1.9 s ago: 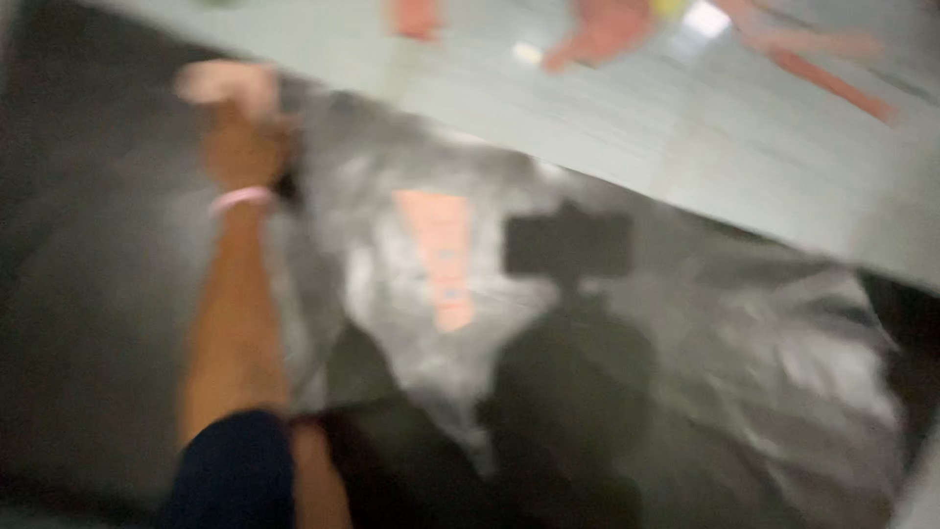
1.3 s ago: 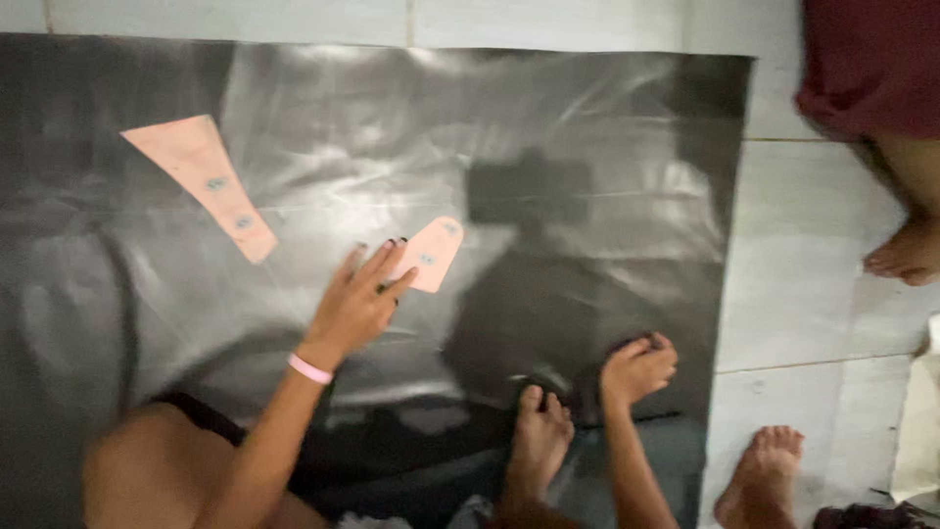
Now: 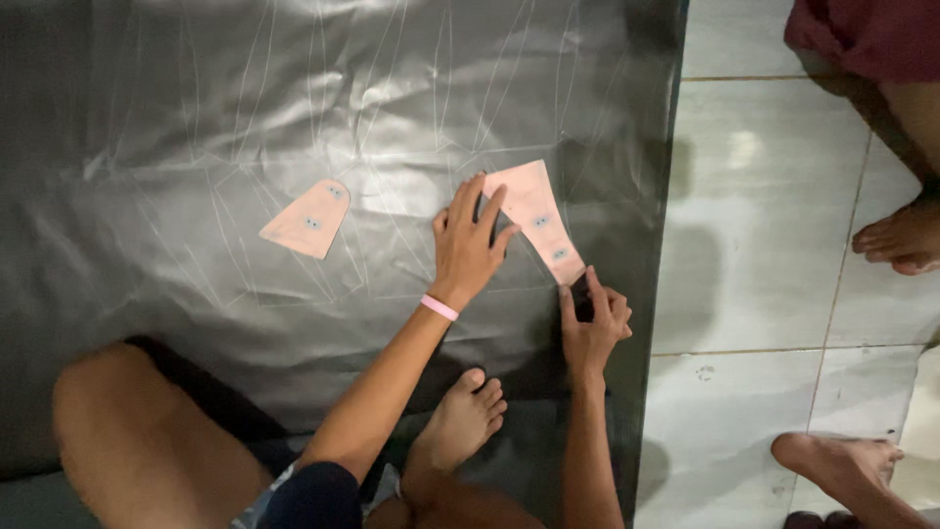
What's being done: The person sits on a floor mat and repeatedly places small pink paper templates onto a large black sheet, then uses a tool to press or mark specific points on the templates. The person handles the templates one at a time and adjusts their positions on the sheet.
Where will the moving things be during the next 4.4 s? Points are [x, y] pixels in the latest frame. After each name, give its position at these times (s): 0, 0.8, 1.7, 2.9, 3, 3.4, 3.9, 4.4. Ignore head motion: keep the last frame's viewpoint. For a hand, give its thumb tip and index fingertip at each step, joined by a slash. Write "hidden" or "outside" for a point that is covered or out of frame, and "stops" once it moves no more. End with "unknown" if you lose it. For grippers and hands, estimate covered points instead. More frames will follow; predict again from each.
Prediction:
long flared pink paper template: [536, 215] [532, 187] [518, 183] [494, 186] [476, 175] [166, 121] stops
short rounded pink paper template: [310, 220] [310, 220] [310, 220] [310, 220] [310, 220] [296, 264] [315, 285] [562, 259]
thin marking tool: hidden hidden hidden [541, 208] [563, 228] [648, 304] hidden hidden
left hand: [518, 232]/[501, 185] [537, 245]/[502, 167] [533, 243]/[509, 169] [517, 230]/[491, 164] [472, 188]/[445, 153] [286, 235]/[224, 211] [350, 281]/[312, 272] [570, 315]/[592, 310]
right hand: [562, 292]/[588, 272] [557, 291]/[579, 269] [570, 284]/[590, 266] [570, 217]/[555, 214] [604, 231]/[588, 222] [683, 330]/[667, 311] [662, 328]/[646, 312] [599, 312]/[611, 292]

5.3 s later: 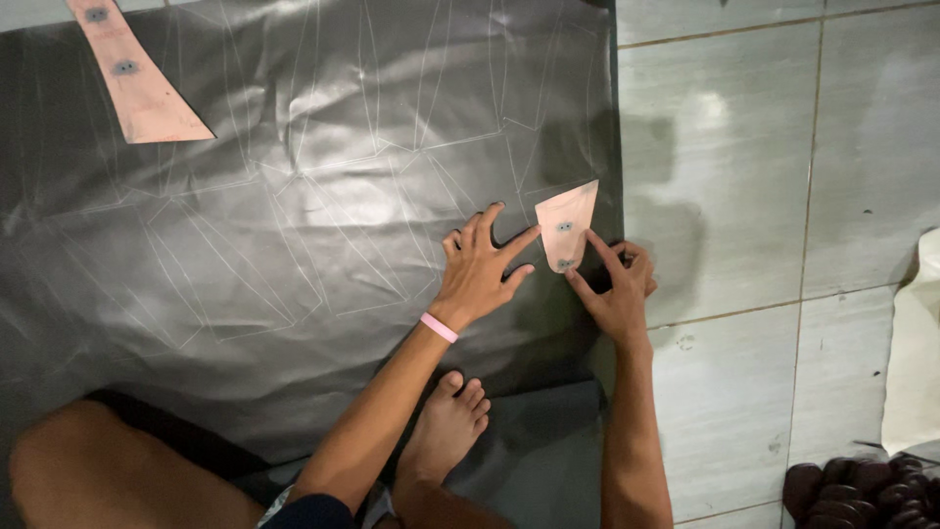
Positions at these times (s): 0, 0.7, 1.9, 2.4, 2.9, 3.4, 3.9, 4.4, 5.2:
short rounded pink paper template: [566, 225] [567, 222] [567, 219] [576, 218] [586, 214] [584, 217] [595, 222] [594, 220] [593, 233]
thin marking tool: hidden hidden hidden hidden hidden [634, 179] hidden hidden [601, 235]
left hand: [529, 270]/[537, 231] [529, 269]/[538, 230] [502, 251]/[537, 225] [569, 254]/[592, 230] [591, 269]/[609, 251] [577, 255]/[594, 229] [576, 236]/[582, 234] [573, 246]/[605, 213] [569, 257]/[602, 202]
right hand: [567, 277]/[590, 237] [567, 272]/[591, 235] [567, 270]/[592, 232] [646, 233]/[643, 212] [591, 248]/[585, 238] [658, 188]/[643, 189] [618, 305]/[603, 296] [635, 283]/[619, 271] [627, 239]/[612, 239]

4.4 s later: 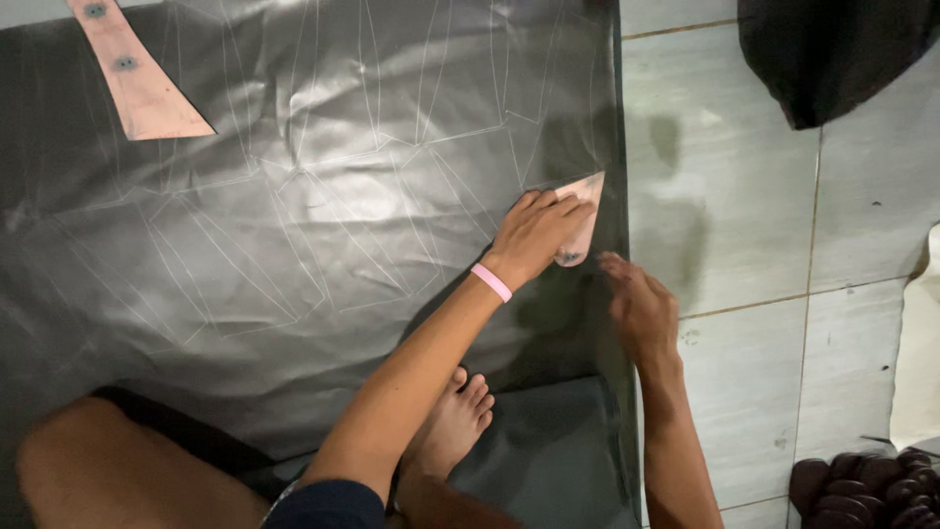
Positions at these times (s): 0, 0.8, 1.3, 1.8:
short rounded pink paper template: [579, 216] [578, 229] [566, 285] [566, 285]
left hand: [559, 243]/[589, 209] [556, 256]/[586, 198] [520, 329]/[539, 291] [97, 164]/[70, 100]
right hand: [624, 278]/[607, 266] [613, 234]/[598, 234] [611, 267]/[613, 269] [489, 301]/[505, 285]

